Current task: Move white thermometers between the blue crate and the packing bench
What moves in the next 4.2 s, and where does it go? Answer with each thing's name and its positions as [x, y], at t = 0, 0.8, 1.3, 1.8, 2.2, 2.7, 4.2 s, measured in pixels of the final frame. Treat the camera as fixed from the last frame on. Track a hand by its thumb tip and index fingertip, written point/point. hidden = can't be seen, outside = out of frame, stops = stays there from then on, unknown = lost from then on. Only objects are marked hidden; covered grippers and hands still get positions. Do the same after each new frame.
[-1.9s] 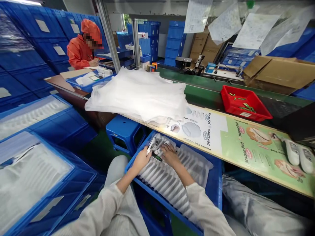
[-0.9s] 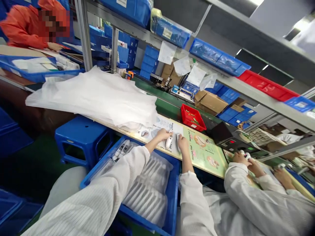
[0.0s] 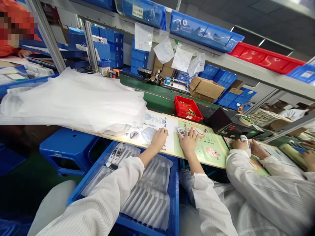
white thermometer: [181, 132] [198, 137] [198, 137] hidden hidden hidden hidden
white thermometer with dark panel: hidden [177, 130] [176, 130] [176, 129] [177, 129] [177, 129] [132, 165]
left hand: [167, 135]/[167, 134] [167, 129]/[167, 133] [169, 130]/[167, 131] [173, 133]/[173, 133] [171, 130]/[172, 128] [173, 132]/[173, 133] [128, 162]/[137, 164]
right hand: [180, 133]/[186, 131] [182, 126]/[173, 126] unknown

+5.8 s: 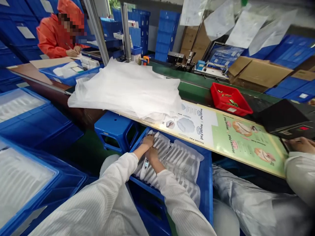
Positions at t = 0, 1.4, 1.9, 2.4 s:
white thermometer: hidden hidden [144, 161] [149, 165]
right hand: [147, 151]/[147, 151] [209, 133]/[211, 128] [241, 140]/[248, 130] [148, 142]/[149, 132]

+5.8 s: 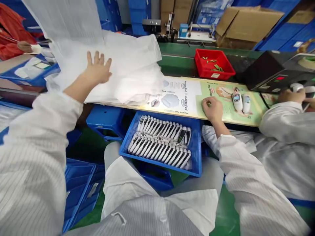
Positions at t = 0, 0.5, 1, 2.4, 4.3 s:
white foam sheet: [84, 46] [99, 71] stops
white thermometer: hidden [161, 149] [161, 149] [183, 96] [213, 98]
white thermometer: hidden [170, 149] [170, 151] [192, 96] [232, 99]
left hand: [115, 70]/[108, 62] [168, 153]/[166, 144] [164, 151]/[164, 147] [186, 93]/[185, 94] [153, 140]/[152, 139]
right hand: [204, 103]/[203, 102] [167, 145]/[169, 144] [166, 148]/[169, 146] [188, 92]/[193, 93] [166, 143]/[166, 147]

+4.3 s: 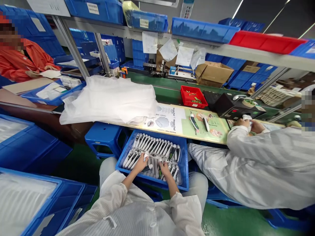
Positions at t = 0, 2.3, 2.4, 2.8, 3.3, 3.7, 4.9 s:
white thermometer: [145, 157] [201, 118] [201, 118] [201, 118] [201, 118] [201, 118] hidden
white thermometer: [161, 164] [205, 121] [205, 121] [205, 121] [205, 121] [205, 121] hidden
white thermometer: hidden hidden [161, 167] [160, 159] [170, 126] [162, 122] [211, 120]
white thermometer: hidden [171, 170] [170, 171] [170, 160] [179, 122] [173, 118] [216, 121]
right hand: [159, 158]/[159, 163] [169, 177]/[169, 164] [168, 176]/[169, 164] [165, 162]/[165, 160] [174, 119]/[178, 119] [170, 119]/[173, 114] unknown

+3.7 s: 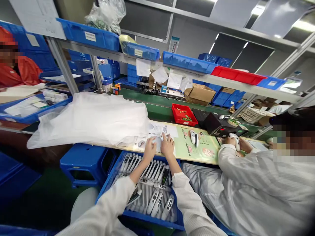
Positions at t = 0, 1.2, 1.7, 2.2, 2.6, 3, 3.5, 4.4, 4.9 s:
white thermometer: [154, 142] [203, 140] [203, 140] [203, 140] [203, 140] [203, 140] [203, 140] hidden hidden
white thermometer: [166, 139] [208, 142] [208, 142] [208, 142] [208, 142] [208, 142] [208, 142] hidden hidden
white thermometer: [153, 202] [146, 198] [143, 190] [168, 144] [169, 136] [193, 136] [194, 140] stops
white thermometer: [157, 205] hidden [162, 190] [176, 148] [174, 137] [197, 136] [198, 140] stops
white thermometer: hidden hidden hidden hidden hidden hidden [147, 185] [144, 189] [164, 149]
white thermometer: hidden hidden hidden hidden hidden hidden [163, 192] [155, 185] [174, 145]
left hand: [156, 144]/[158, 143] [146, 195]/[146, 187] [147, 180]/[146, 182] [169, 144]/[166, 148] [168, 134]/[169, 136] [152, 174]/[153, 173] [147, 183]/[144, 181] [150, 178]/[148, 170] [169, 138]/[164, 139]

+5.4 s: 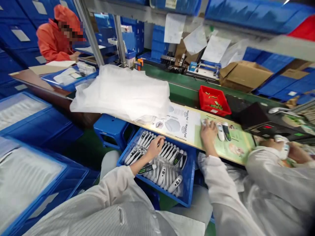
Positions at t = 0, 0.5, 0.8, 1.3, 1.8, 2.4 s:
white thermometer: [205, 125] [210, 131] [210, 131] [210, 131] [210, 131] hidden
white thermometer: [212, 125] [220, 129] [220, 129] [220, 129] [220, 129] hidden
white thermometer: hidden [138, 150] [138, 150] [144, 148] [159, 158] [200, 127]
white thermometer with dark panel: hidden [161, 174] [162, 173] [165, 172] [169, 168] [216, 127]
left hand: [161, 139]/[164, 137] [143, 156]/[144, 149] [141, 155]/[143, 148] [148, 151]/[147, 146] [161, 151]/[161, 147] [200, 123]/[196, 118]
right hand: [202, 125]/[204, 120] [165, 155]/[162, 151] [158, 170]/[163, 164] [162, 169]/[168, 166] [167, 167]/[168, 165] [208, 126]/[210, 124]

